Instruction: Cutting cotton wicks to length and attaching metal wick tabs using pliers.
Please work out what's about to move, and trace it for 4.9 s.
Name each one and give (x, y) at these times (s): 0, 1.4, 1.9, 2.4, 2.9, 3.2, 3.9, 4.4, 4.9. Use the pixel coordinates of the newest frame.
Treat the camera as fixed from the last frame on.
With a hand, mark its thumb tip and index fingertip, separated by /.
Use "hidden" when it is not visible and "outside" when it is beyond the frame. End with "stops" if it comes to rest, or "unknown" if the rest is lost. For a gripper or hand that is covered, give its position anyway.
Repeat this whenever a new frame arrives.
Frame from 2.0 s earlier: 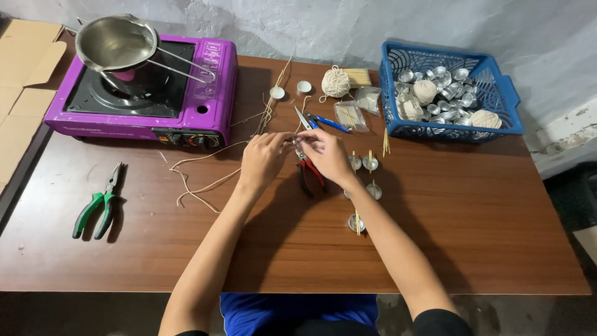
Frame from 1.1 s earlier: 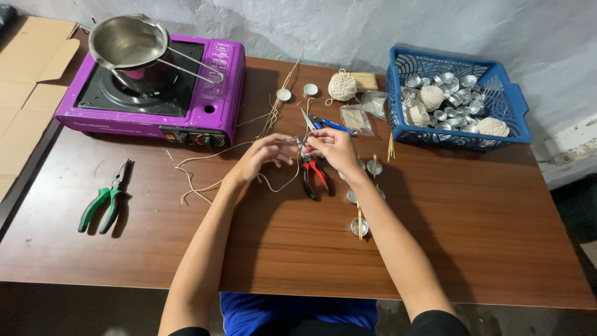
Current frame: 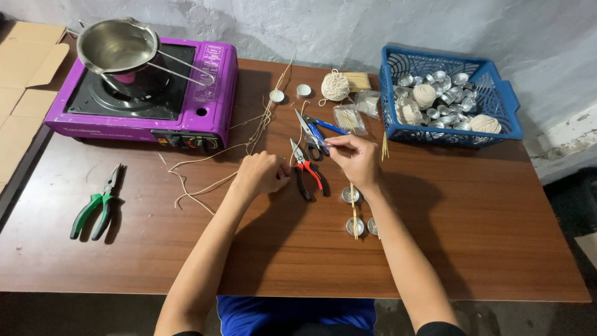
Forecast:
blue-handled pliers: (318, 129) (318, 129) (318, 129) (318, 129) (318, 129) (317, 129) (325, 118) (315, 158) (315, 160)
small metal wick tab: (325, 141) (309, 152) (313, 159) (315, 155) (309, 154) (297, 145) (295, 144) (298, 149) (297, 149)
left hand: (286, 182)/(281, 175) (309, 153)/(306, 147) (299, 145)/(299, 142) (315, 155)/(310, 147) (309, 153)/(304, 147) (299, 148)/(294, 140) (296, 148)/(291, 141) (299, 151)/(281, 145) (299, 152)/(281, 145)
right hand: (326, 147)/(326, 142) (307, 163)/(310, 149) (313, 161)/(316, 154) (315, 157)/(318, 152) (308, 159)/(313, 151) (324, 136)/(327, 126) (320, 129)/(327, 120) (315, 170)/(322, 152) (314, 169)/(321, 153)

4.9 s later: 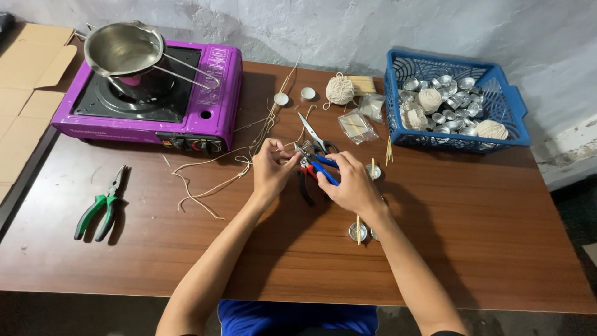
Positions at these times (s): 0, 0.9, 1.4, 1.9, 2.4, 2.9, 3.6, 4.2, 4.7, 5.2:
blue-handled pliers: (319, 164) (318, 166) (318, 164) (317, 163) (321, 158) (330, 172) (321, 179) (320, 178) (321, 140) (313, 135)
left hand: (303, 156)/(285, 148) (300, 155)/(284, 148) (300, 156)/(283, 150) (302, 157)/(287, 146) (299, 155)/(286, 143) (291, 157)/(285, 144) (278, 154)/(277, 140) (306, 161)/(304, 158) (283, 141)/(279, 138) (284, 145)/(282, 144)
right hand: (318, 174)/(325, 157) (315, 173)/(324, 160) (315, 170)/(324, 160) (314, 168)/(327, 162) (314, 162)/(328, 161) (324, 177)/(335, 171) (320, 185)/(331, 178) (319, 185)/(329, 175) (313, 148)/(327, 139) (310, 140)/(326, 132)

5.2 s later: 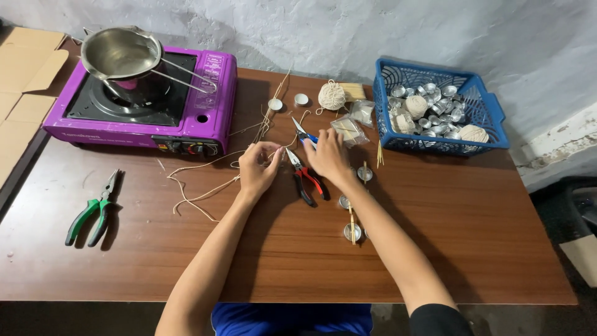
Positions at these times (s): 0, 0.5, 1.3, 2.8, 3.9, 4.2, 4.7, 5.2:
clear plastic bag of toothpicks: (349, 131) (347, 131) (342, 124) (336, 131) (342, 131) (333, 128) stops
thin wooden toothpick: hidden hidden hidden hidden hidden (350, 134) (370, 141) (369, 148)
right hand: (305, 144)/(320, 137) (356, 152)/(356, 140) (351, 119)/(353, 115) (349, 123)/(347, 120) (356, 148)/(357, 148) (352, 141)/(359, 143) (383, 152)/(385, 157) (379, 166)/(391, 162)

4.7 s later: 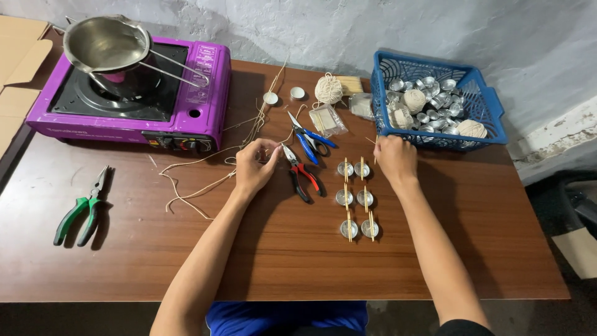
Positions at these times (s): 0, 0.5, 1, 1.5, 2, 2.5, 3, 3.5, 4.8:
clear plastic bag of toothpicks: (327, 120) (327, 120) (327, 120) (327, 120) (325, 118) (342, 112) (337, 112) (339, 113) (342, 115)
small bunch of wooden sticks: (376, 157) (376, 157) (368, 141) (357, 135) hidden hidden hidden hidden hidden
left hand: (283, 147)/(279, 146) (283, 148)/(279, 146) (282, 148)/(279, 146) (283, 148)/(279, 146) (281, 148)/(277, 145) (282, 146)/(278, 144) (313, 112)/(309, 112) (315, 110)/(311, 110) (280, 148)/(278, 144)
right hand: (380, 147)/(383, 152) (377, 161)/(388, 157) (373, 151)/(371, 149) (370, 147)/(368, 152) (329, 124)/(338, 120) (347, 112)/(351, 109) (337, 113)/(342, 109) (342, 113)/(347, 105) (332, 161)/(338, 148)

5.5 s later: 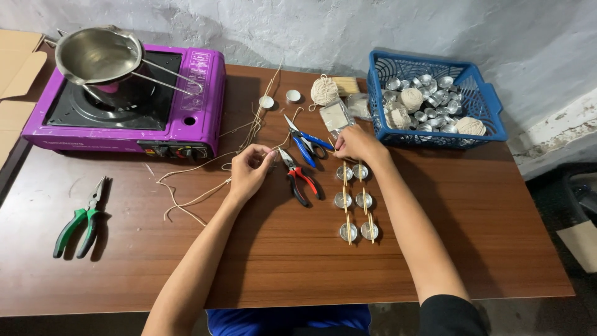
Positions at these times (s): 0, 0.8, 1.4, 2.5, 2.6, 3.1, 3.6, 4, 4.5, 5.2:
thin wooden toothpick: (333, 154) (340, 151) (347, 149) stops
wooden wick-holder stick: hidden hidden (305, 153) (302, 166) (301, 167) (299, 165) (298, 164) (307, 163) (301, 170) (301, 169)
left hand: (276, 153)/(272, 150) (276, 154)/(273, 150) (301, 166)/(297, 164) (302, 171)/(296, 165) (302, 171)/(296, 166) (301, 170)/(294, 164) (301, 169)/(297, 164) (292, 167)/(290, 162) (295, 170)/(297, 168) (299, 170)/(299, 167)
right hand: (337, 159)/(337, 152) (339, 147)/(342, 145) (303, 153)/(302, 151) (298, 177)/(302, 164) (298, 177)/(301, 168) (298, 178)/(300, 168) (295, 178)/(299, 166) (306, 173)/(309, 163) (303, 178)/(301, 170) (303, 173)/(301, 164)

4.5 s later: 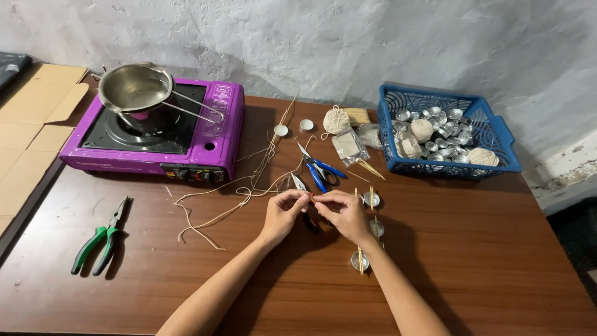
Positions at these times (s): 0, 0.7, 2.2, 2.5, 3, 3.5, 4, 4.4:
left hand: (307, 197)/(309, 195) (310, 196)/(311, 193) (315, 199)/(316, 198) (317, 199)/(318, 198) (321, 202)/(322, 200) stops

